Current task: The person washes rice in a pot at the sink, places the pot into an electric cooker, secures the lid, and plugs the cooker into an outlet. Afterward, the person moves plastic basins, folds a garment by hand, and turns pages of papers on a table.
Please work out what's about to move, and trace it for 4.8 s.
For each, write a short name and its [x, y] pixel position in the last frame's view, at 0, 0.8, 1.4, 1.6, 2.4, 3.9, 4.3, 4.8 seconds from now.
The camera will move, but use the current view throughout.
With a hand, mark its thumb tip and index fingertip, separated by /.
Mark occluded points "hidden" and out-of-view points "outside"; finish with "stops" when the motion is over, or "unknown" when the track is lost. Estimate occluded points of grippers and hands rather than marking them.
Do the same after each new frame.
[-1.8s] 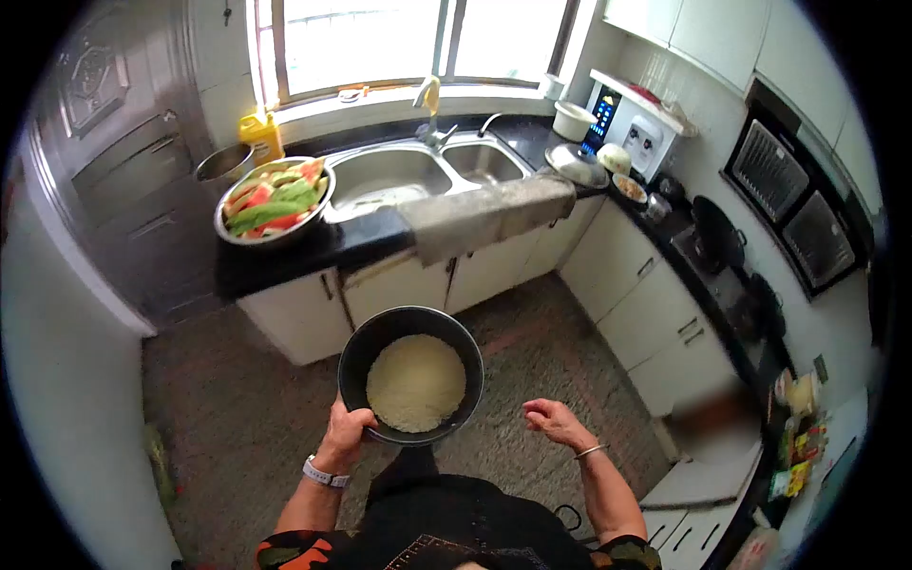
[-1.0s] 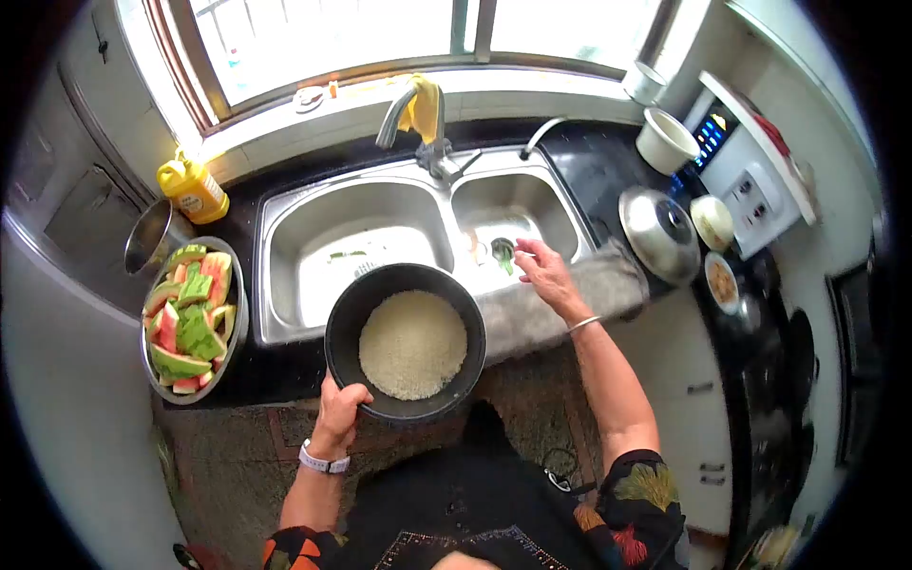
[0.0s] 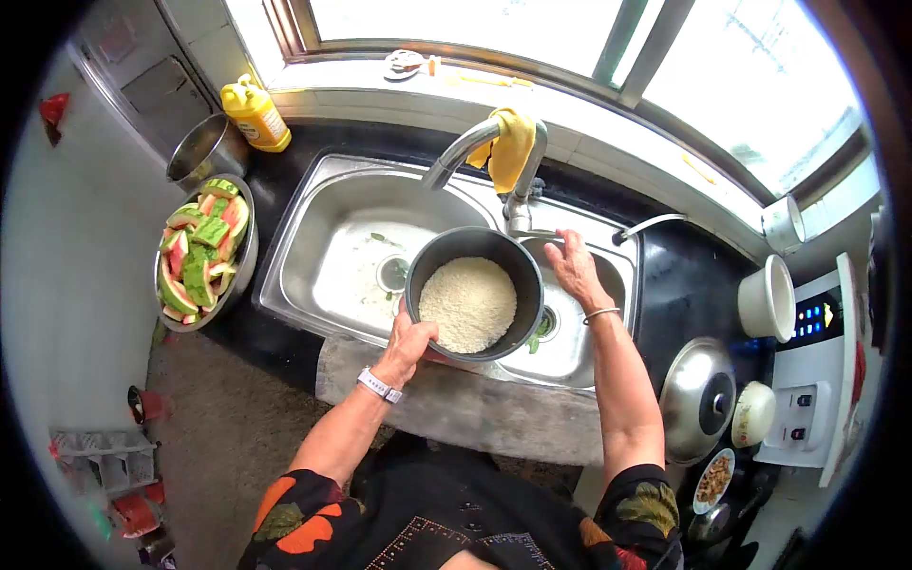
black rice cooker pot: [473, 294] [471, 294] [499, 306] [495, 306] [487, 298] stops
curved chrome faucet: [487, 140] [530, 176] [532, 186] stops
left hand: [434, 332]/[428, 292] [428, 329]/[429, 294] [451, 332]/[451, 290] [447, 332]/[448, 294] [432, 305]/[441, 267] [427, 298]/[433, 260] stops
right hand: [548, 248]/[558, 234] [495, 213]/[491, 213] [467, 316]/[472, 285] [496, 344]/[479, 325] [486, 341]/[468, 322] [460, 299]/[469, 280] [460, 350]/[465, 344] [448, 308]/[448, 290]

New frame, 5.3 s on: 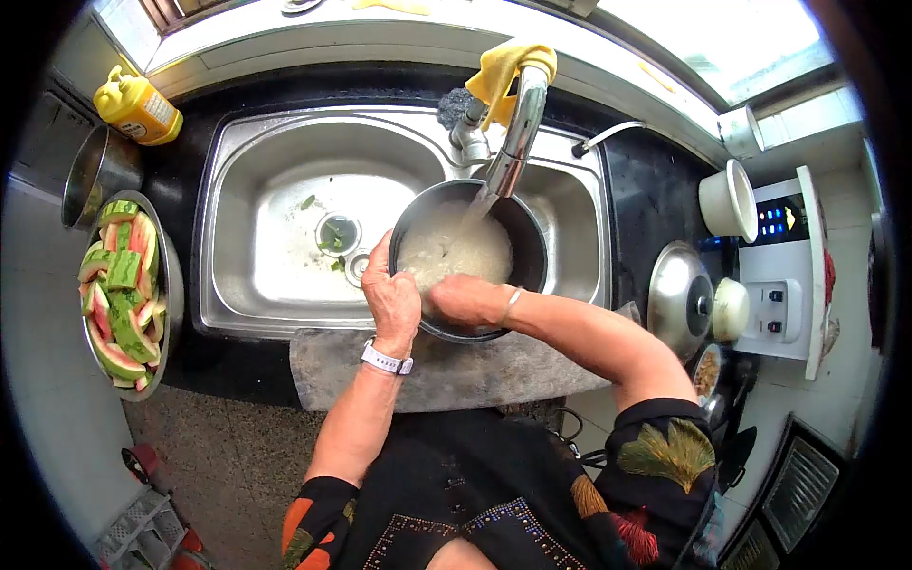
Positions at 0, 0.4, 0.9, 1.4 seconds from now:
right hand: [447, 307]/[451, 306] [455, 284]/[434, 262] [433, 212]/[424, 214] [512, 197]/[505, 193]

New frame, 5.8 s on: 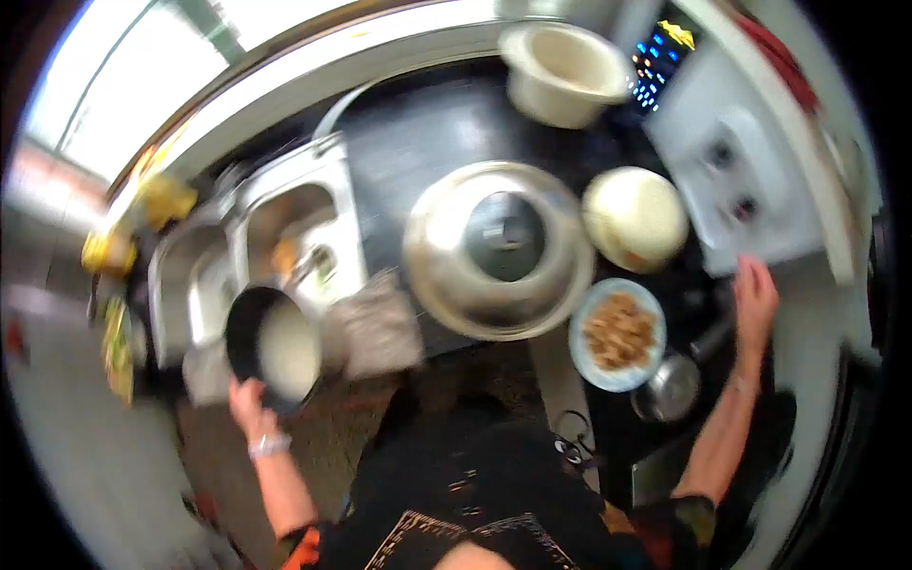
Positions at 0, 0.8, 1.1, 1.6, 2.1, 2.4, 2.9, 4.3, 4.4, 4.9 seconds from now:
black rice cooker pot: [282, 349] [269, 331] [262, 331] [268, 329] [268, 324] [264, 315] [269, 305] [274, 293] stops
left hand: [257, 388]/[246, 369] [249, 358]/[238, 323] [246, 357]/[235, 321] [246, 357]/[235, 320] [242, 350]/[237, 310] [242, 341]/[251, 303] [254, 332]/[275, 294] [262, 323]/[287, 294] stops
right hand: [743, 264]/[736, 258] [314, 362]/[307, 351] [306, 346]/[296, 337] [301, 363]/[300, 351] [315, 364]/[306, 355] [301, 361]/[282, 348] [276, 357]/[268, 333] [256, 331]/[265, 305] [255, 330]/[265, 304] [249, 323]/[261, 297]

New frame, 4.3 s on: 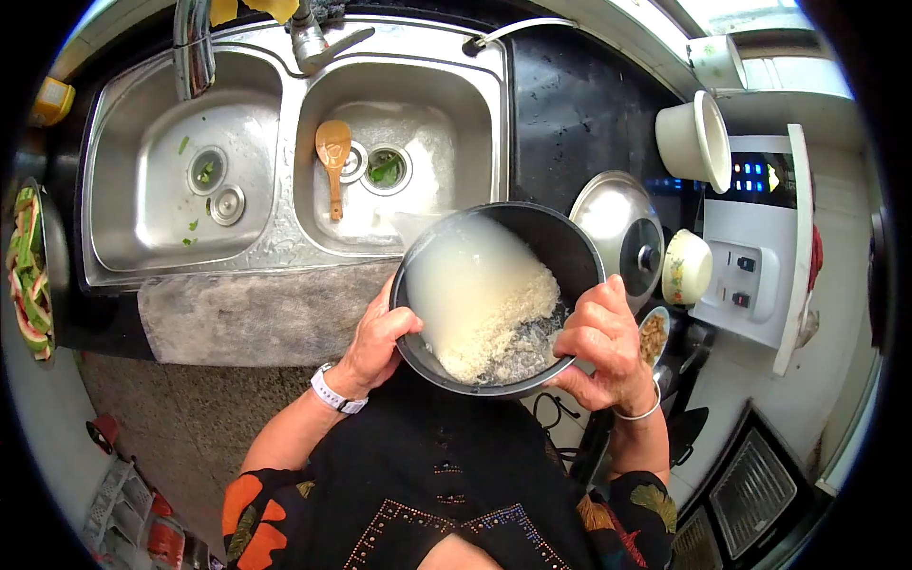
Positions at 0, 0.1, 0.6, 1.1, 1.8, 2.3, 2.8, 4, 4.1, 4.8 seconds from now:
black rice cooker pot: [497, 299] [496, 297] [491, 293] [483, 286] [478, 283] [476, 283] [473, 278] [466, 273] stops
left hand: [415, 323]/[434, 269] [416, 321]/[432, 268] [411, 318]/[427, 264] [406, 312]/[423, 258] [402, 305]/[421, 257] [402, 306]/[421, 258] [400, 302]/[419, 253] [396, 294]/[419, 255] stops
right hand: [539, 385]/[564, 349] [540, 384]/[564, 347] [532, 375]/[559, 336] [523, 365]/[549, 322] [515, 360]/[542, 314] [513, 358]/[538, 311] [510, 347]/[537, 303] [497, 330]/[528, 285] [498, 330]/[528, 284] [492, 324]/[524, 280]

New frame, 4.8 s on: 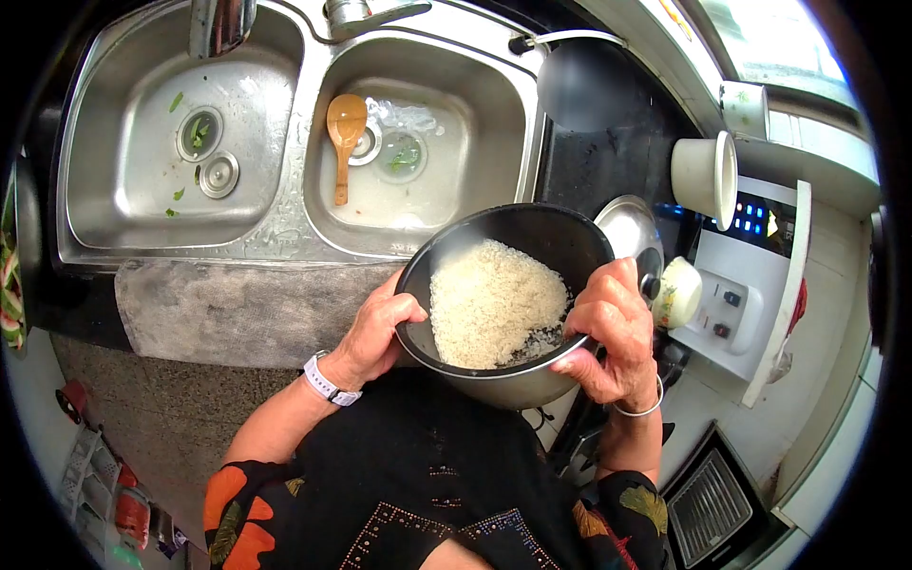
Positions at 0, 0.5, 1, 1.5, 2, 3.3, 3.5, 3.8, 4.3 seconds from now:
black rice cooker pot: [504, 304] [503, 302] [502, 300] [502, 299] [501, 299] [498, 297] [503, 300] [532, 334] [556, 383]
left hand: [420, 312]/[442, 268] [418, 310]/[441, 268] [419, 308]/[440, 266] [419, 307]/[439, 266] [417, 307]/[440, 268] [415, 305]/[439, 266] [419, 307]/[444, 266] [441, 334]/[462, 281] [450, 403]/[447, 358]
right hand: [545, 373]/[575, 328] [543, 371]/[574, 326] [542, 369]/[573, 320] [540, 365]/[572, 319] [540, 365]/[571, 319] [537, 357]/[568, 310] [541, 366]/[572, 320] [562, 429]/[587, 401] [552, 468]/[576, 455]

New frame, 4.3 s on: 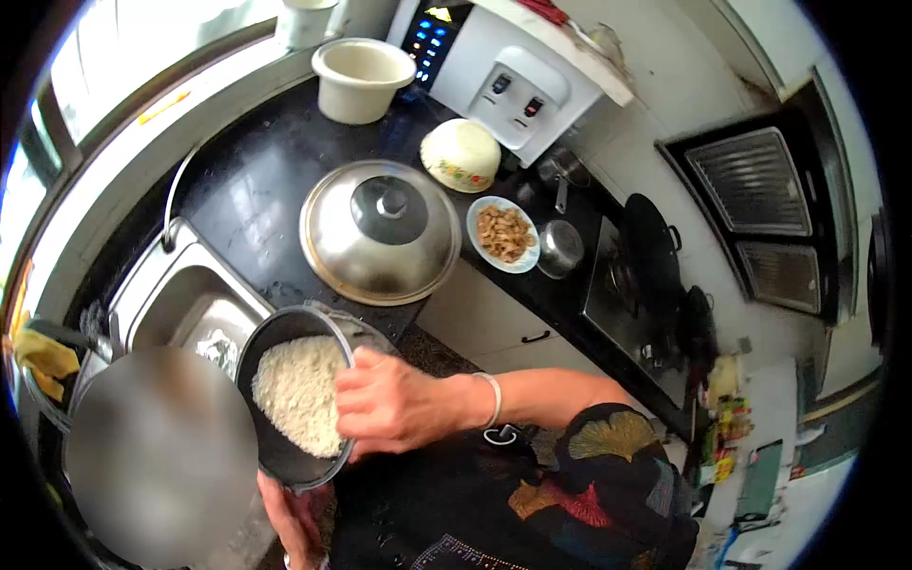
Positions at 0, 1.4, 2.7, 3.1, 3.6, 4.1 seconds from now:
black rice cooker pot: [306, 396] [354, 397] [321, 420] [303, 426] [272, 433] [231, 461]
long-handled steel saucepan: [561, 167] [561, 167] [561, 167] [578, 192] [536, 211] [324, 299]
left hand: [262, 475]/[270, 448] [407, 439]/[388, 433] [353, 480]/[348, 468] [321, 486]/[288, 472] [266, 494]/[234, 455] [217, 514]/[193, 470]
right hand: [360, 458]/[365, 429] [572, 124]/[569, 127] [572, 174]/[577, 181] [598, 211]/[585, 211] [596, 303]/[572, 294] [430, 412]/[404, 395]

